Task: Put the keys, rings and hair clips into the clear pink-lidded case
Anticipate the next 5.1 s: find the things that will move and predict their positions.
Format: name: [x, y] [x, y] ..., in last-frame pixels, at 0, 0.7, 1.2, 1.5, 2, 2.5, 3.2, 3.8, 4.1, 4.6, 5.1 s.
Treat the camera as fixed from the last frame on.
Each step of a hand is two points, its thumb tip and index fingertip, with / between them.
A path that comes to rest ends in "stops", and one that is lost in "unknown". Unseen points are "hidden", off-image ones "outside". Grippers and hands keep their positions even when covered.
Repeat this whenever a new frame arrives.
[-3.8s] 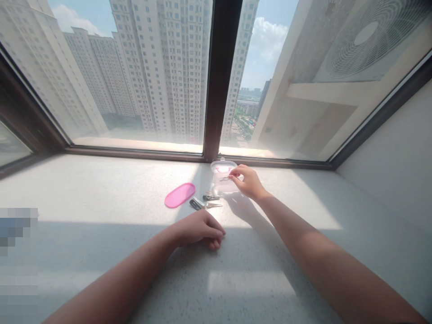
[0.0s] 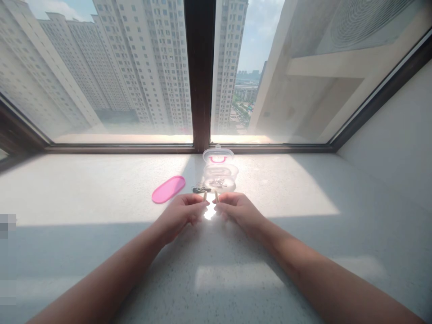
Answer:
slim metal alligator hair clip: [217, 197] [214, 207] stops
metal alligator hair clip: [205, 198] [206, 206] stops
left hand: [209, 205]/[207, 210] [208, 220]/[206, 217] [210, 223]/[210, 220] [209, 224]/[210, 220] [209, 224]/[210, 221] [210, 224]/[210, 221] [209, 220]/[208, 218] stops
right hand: [216, 206]/[214, 206] [212, 219]/[215, 218] [213, 219]/[216, 220] [213, 219]/[215, 219] [213, 219]/[215, 219] [213, 219]/[217, 220] [213, 217]/[214, 217] stops

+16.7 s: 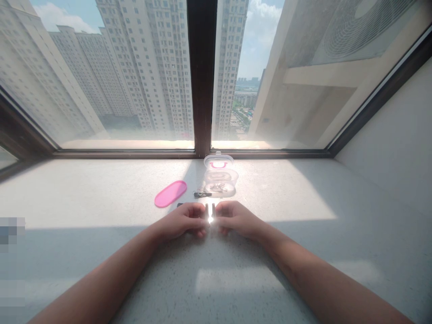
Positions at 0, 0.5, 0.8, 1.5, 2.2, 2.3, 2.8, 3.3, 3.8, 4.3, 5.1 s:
left hand: [210, 225]/[211, 223] [210, 225]/[210, 223] [210, 225]/[209, 223] [210, 225]/[209, 225] [210, 226]/[207, 225] [210, 226]/[207, 225] [210, 224]/[206, 223] [210, 224]/[208, 221] [209, 229]/[207, 225] [208, 230]/[205, 226] [207, 229]/[200, 225]

